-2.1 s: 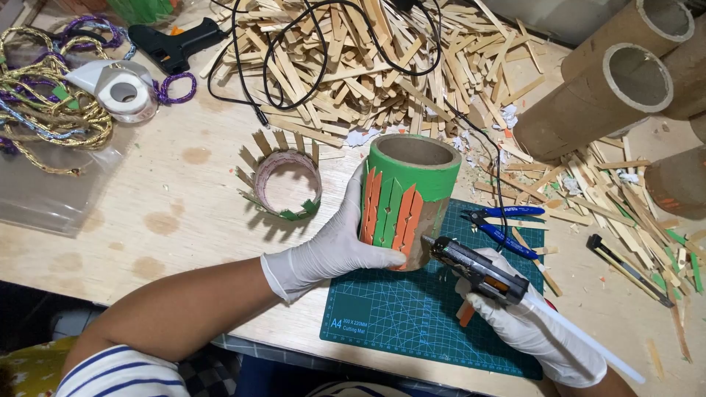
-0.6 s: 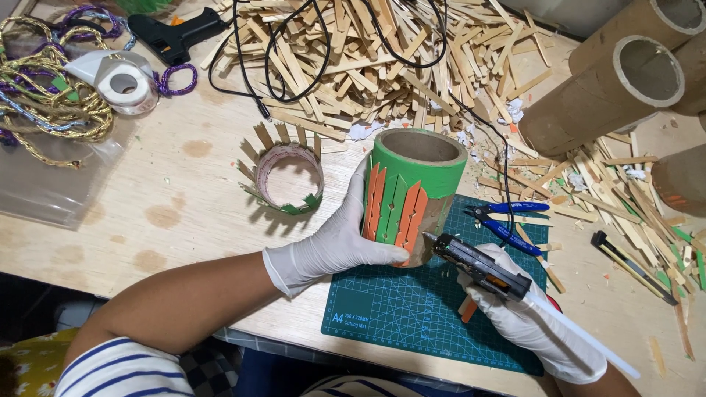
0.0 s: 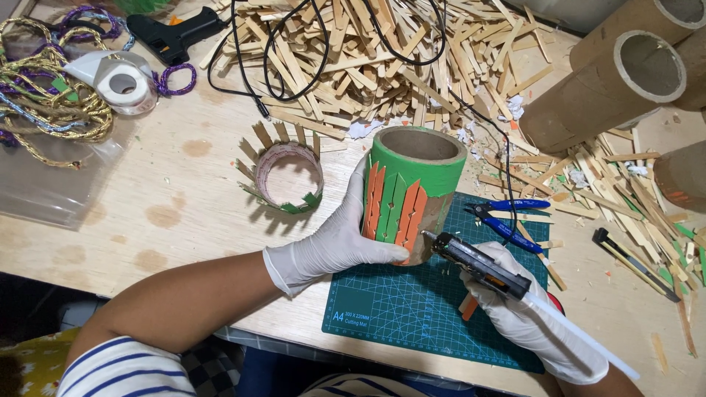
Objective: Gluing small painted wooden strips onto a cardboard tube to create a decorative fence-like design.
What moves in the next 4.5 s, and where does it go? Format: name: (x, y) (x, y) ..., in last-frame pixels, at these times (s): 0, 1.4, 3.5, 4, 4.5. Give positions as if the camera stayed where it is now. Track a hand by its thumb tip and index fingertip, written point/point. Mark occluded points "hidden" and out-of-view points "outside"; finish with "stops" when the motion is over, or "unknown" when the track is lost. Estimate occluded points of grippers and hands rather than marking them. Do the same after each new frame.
black hot glue gun with glue stick: (483, 267) hidden (684, 50) stops
right hand: (472, 281)/(467, 261) (623, 225)/(618, 201) outside outside outside

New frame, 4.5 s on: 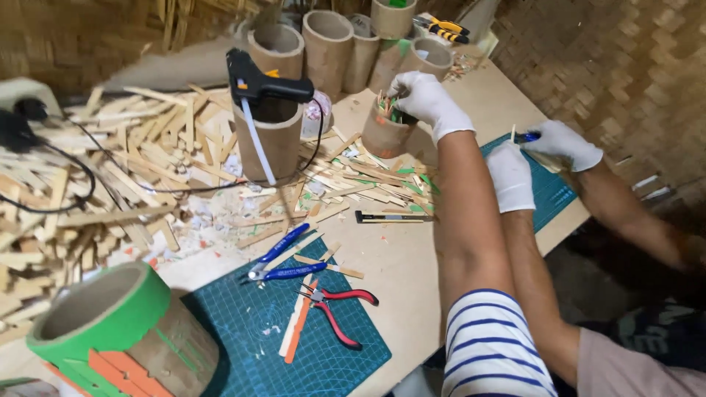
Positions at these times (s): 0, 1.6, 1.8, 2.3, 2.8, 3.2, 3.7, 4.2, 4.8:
cardboard tube with green band and painted strips: hidden (141, 339) (129, 349) (133, 349) (125, 358) (117, 372) (122, 366) (119, 368) (134, 352)
small bunch of painted wooden strips: (388, 108) (275, 347) (221, 355) (179, 392) stops
right hand: (396, 105)/(391, 96) (219, 288)/(202, 290) (248, 294)/(232, 293) (264, 296)/(248, 294) (272, 308)/(267, 310) (241, 344)/(215, 320) (214, 349)/(190, 326) (256, 315)/(239, 316) (233, 288)/(227, 290)

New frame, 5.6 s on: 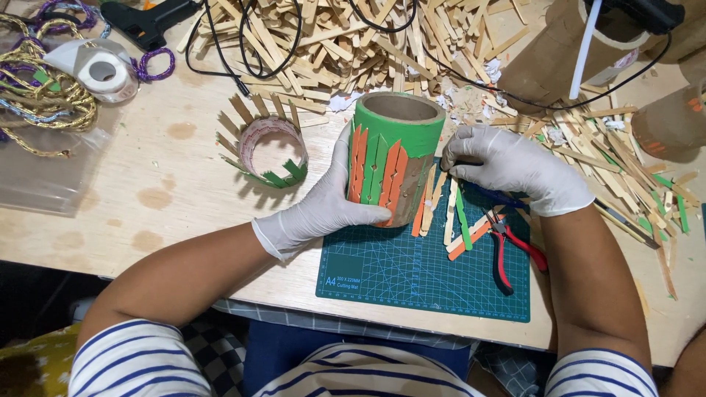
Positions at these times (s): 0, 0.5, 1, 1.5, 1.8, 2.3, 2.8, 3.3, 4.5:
green notched wooden strip with unpainted back: (437, 193) (439, 193) (434, 197) (434, 201) (437, 201) (443, 229) (453, 217) (412, 202) (411, 195)
pale notched wooden strip: (450, 212) (473, 216) (473, 216) (473, 216) (473, 216) (473, 216) (473, 216) (473, 216) hidden
right hand: (453, 172)/(447, 165) (454, 183)/(440, 165) (450, 178)/(443, 167) (452, 179)/(448, 171) (462, 177)/(454, 176) (482, 200)/(473, 191) (472, 170)/(497, 175) (422, 161)/(435, 152) (438, 137)/(444, 119)

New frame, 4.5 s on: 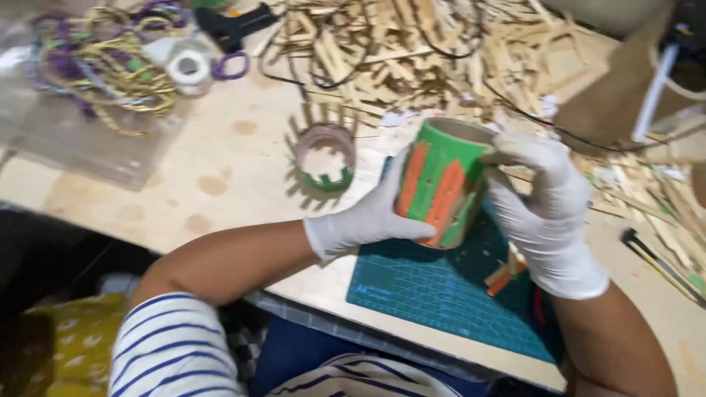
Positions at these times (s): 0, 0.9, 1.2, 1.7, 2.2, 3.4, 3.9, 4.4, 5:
left hand: (433, 229)/(423, 142) (436, 226)/(424, 144) (437, 234)/(422, 142) (436, 240)/(423, 144) (437, 240)/(423, 144) (438, 242)/(422, 145) (444, 243)/(425, 143) (436, 247)/(424, 145) (438, 256)/(419, 141)
right hand: (494, 163)/(504, 147) (474, 161)/(481, 157) (466, 211)/(493, 168) (442, 248)/(467, 183) (438, 250)/(465, 186) (443, 253)/(465, 186) (443, 249)/(466, 185) (471, 229)/(491, 170) (462, 231)/(453, 202)

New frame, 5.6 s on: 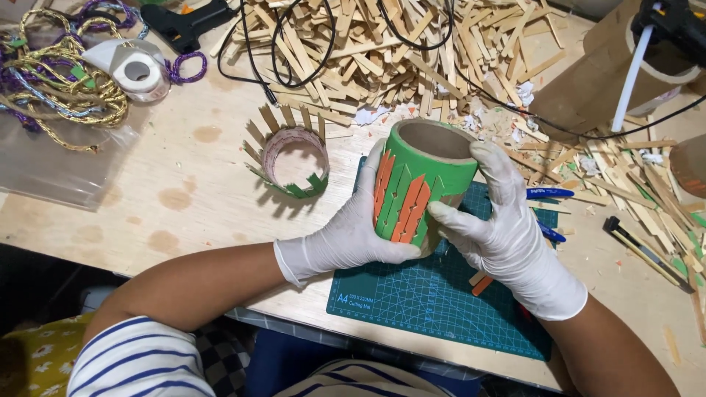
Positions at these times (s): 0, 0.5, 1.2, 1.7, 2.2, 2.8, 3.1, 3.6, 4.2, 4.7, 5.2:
cardboard tube with green band and painted strips: (422, 187) (421, 190) (409, 182) (411, 189) (411, 191) (411, 196) (413, 189) stops
black hot glue gun with glue stick: (673, 24) (673, 24) (673, 24) (670, 10) (596, 118) (509, 246) (514, 252) (490, 261) stops
green notched wooden strip with unpainted back: (429, 212) (427, 211) (413, 199) (415, 204) stops
left hand: (419, 258)/(387, 139) (416, 253)/(382, 139) (409, 242)/(387, 139) (404, 246)/(380, 138) (400, 266)/(381, 146) (404, 253)/(381, 139) (410, 248)/(384, 137) stops
right hand: (436, 221)/(428, 201) (435, 236)/(429, 214) (680, 139)/(645, 108) (690, 61)/outside (553, 21)/outside (504, 276)/(492, 225) (495, 275)/(491, 244) (483, 279)/(474, 259) (480, 278)/(474, 252) (479, 278)/(472, 250) (478, 283)/(480, 244)

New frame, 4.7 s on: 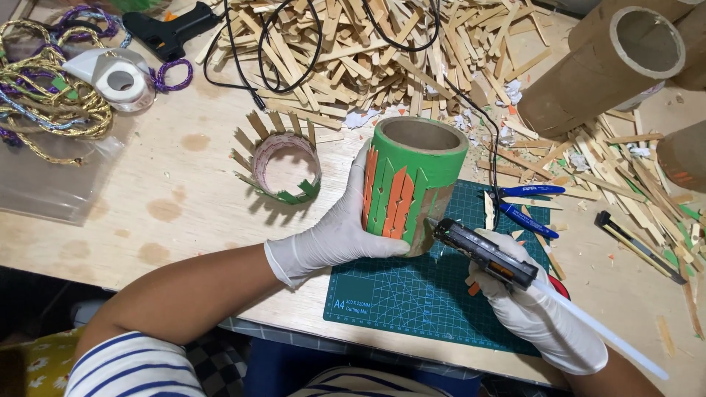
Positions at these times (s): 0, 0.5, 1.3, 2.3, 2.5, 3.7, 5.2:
black hot glue gun with glue stick: (487, 255) (491, 256) (460, 290) (487, 244) stops
green notched wooden strip with unpainted back: (416, 205) (415, 202) (407, 191) (414, 202) stops
right hand: (478, 272)/(471, 244) (477, 277)/(478, 239) (456, 304)/(444, 261) (478, 272)/(479, 243) stops

